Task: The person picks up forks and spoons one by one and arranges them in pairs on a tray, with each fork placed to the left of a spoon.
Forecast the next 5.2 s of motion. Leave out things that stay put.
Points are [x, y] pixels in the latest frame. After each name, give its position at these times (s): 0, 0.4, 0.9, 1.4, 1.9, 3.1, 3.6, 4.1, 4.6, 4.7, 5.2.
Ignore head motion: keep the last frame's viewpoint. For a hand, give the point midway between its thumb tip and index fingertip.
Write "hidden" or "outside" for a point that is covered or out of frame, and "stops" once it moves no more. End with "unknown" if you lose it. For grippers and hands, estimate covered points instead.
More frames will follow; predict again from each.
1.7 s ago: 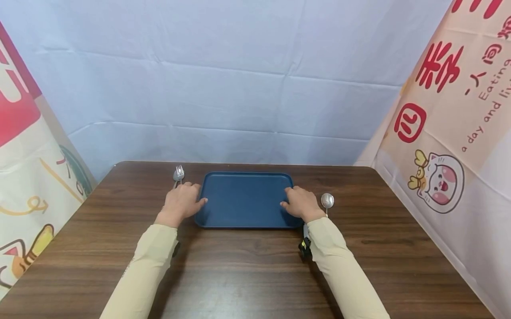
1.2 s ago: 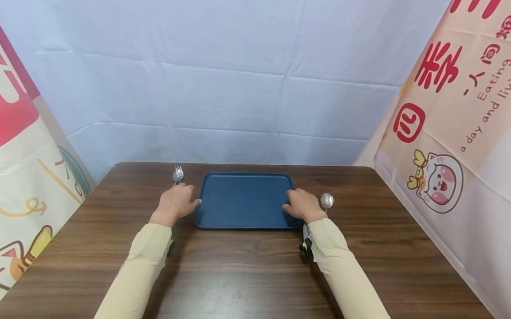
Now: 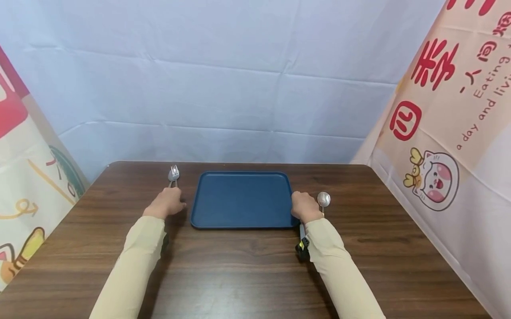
fork with pale yellow handle: [173, 185] [175, 187] [179, 190] [179, 190] [176, 186] [186, 190] [195, 193] [202, 194] stops
left hand: [189, 204] [184, 204] [183, 207] [183, 207] [180, 202] [193, 207] [202, 207] [210, 208] [212, 210] stops

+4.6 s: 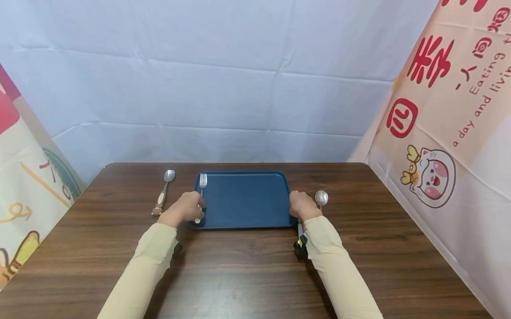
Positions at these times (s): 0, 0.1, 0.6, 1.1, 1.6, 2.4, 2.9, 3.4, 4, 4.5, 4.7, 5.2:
left hand: [209, 211] [210, 211] [212, 211] [212, 207] [210, 205] [189, 200] [181, 200] [176, 209] [170, 205] [170, 206] [169, 205] [176, 204]

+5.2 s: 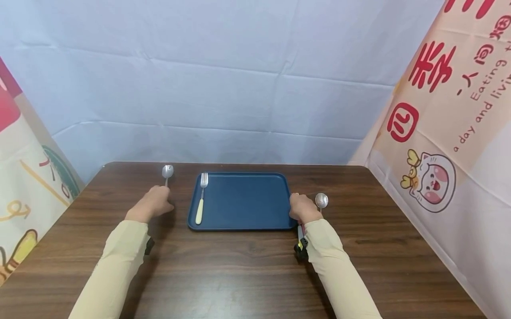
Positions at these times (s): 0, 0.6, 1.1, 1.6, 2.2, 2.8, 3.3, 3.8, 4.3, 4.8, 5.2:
spoon with brown bear handle: [165, 188] [174, 189] [192, 189] [203, 193] [208, 194] [212, 196] stops
left hand: [176, 205] [185, 206] [203, 206] [215, 208] [220, 208] [224, 210] [224, 213] [224, 210] [214, 204] [196, 212] [194, 214]

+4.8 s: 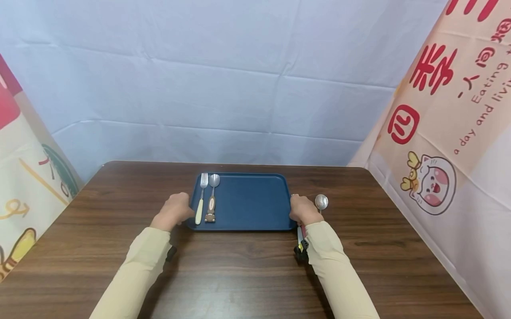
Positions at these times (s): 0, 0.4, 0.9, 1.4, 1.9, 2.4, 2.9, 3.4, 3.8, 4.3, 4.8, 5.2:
right hand: [299, 203] [299, 203] [300, 203] [299, 204] [298, 206] [299, 218] [301, 218] [305, 225] [309, 233] [305, 240] [307, 243] [310, 240]

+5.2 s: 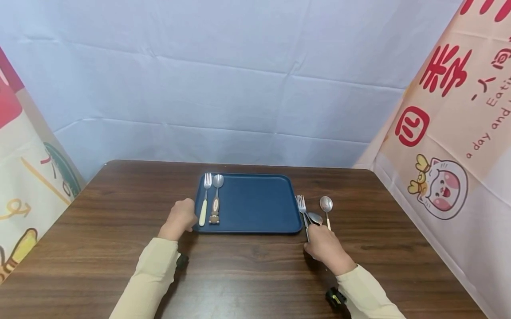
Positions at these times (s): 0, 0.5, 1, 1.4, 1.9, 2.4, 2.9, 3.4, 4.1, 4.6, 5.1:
fork with light blue handle: [307, 227] [307, 227] [307, 227] [307, 227] [307, 227] [308, 222] [309, 217] [305, 214] [289, 204] [278, 201] [268, 197]
right hand: [317, 244] [316, 243] [318, 244] [317, 244] [318, 245] [320, 241] [320, 237] [315, 231] [301, 222] [289, 218] [275, 212]

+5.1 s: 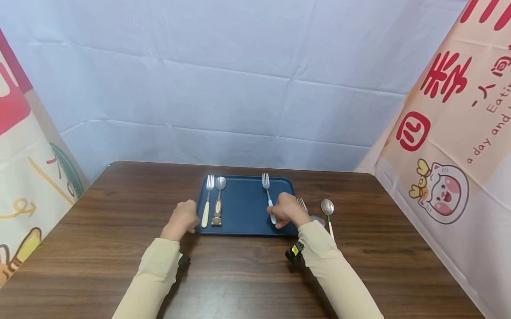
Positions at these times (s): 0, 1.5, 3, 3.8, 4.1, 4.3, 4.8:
fork with light blue handle: [270, 199] [240, 200] stops
right hand: [278, 214] [248, 212] [247, 211] [254, 213] [265, 218] [271, 220] [284, 223]

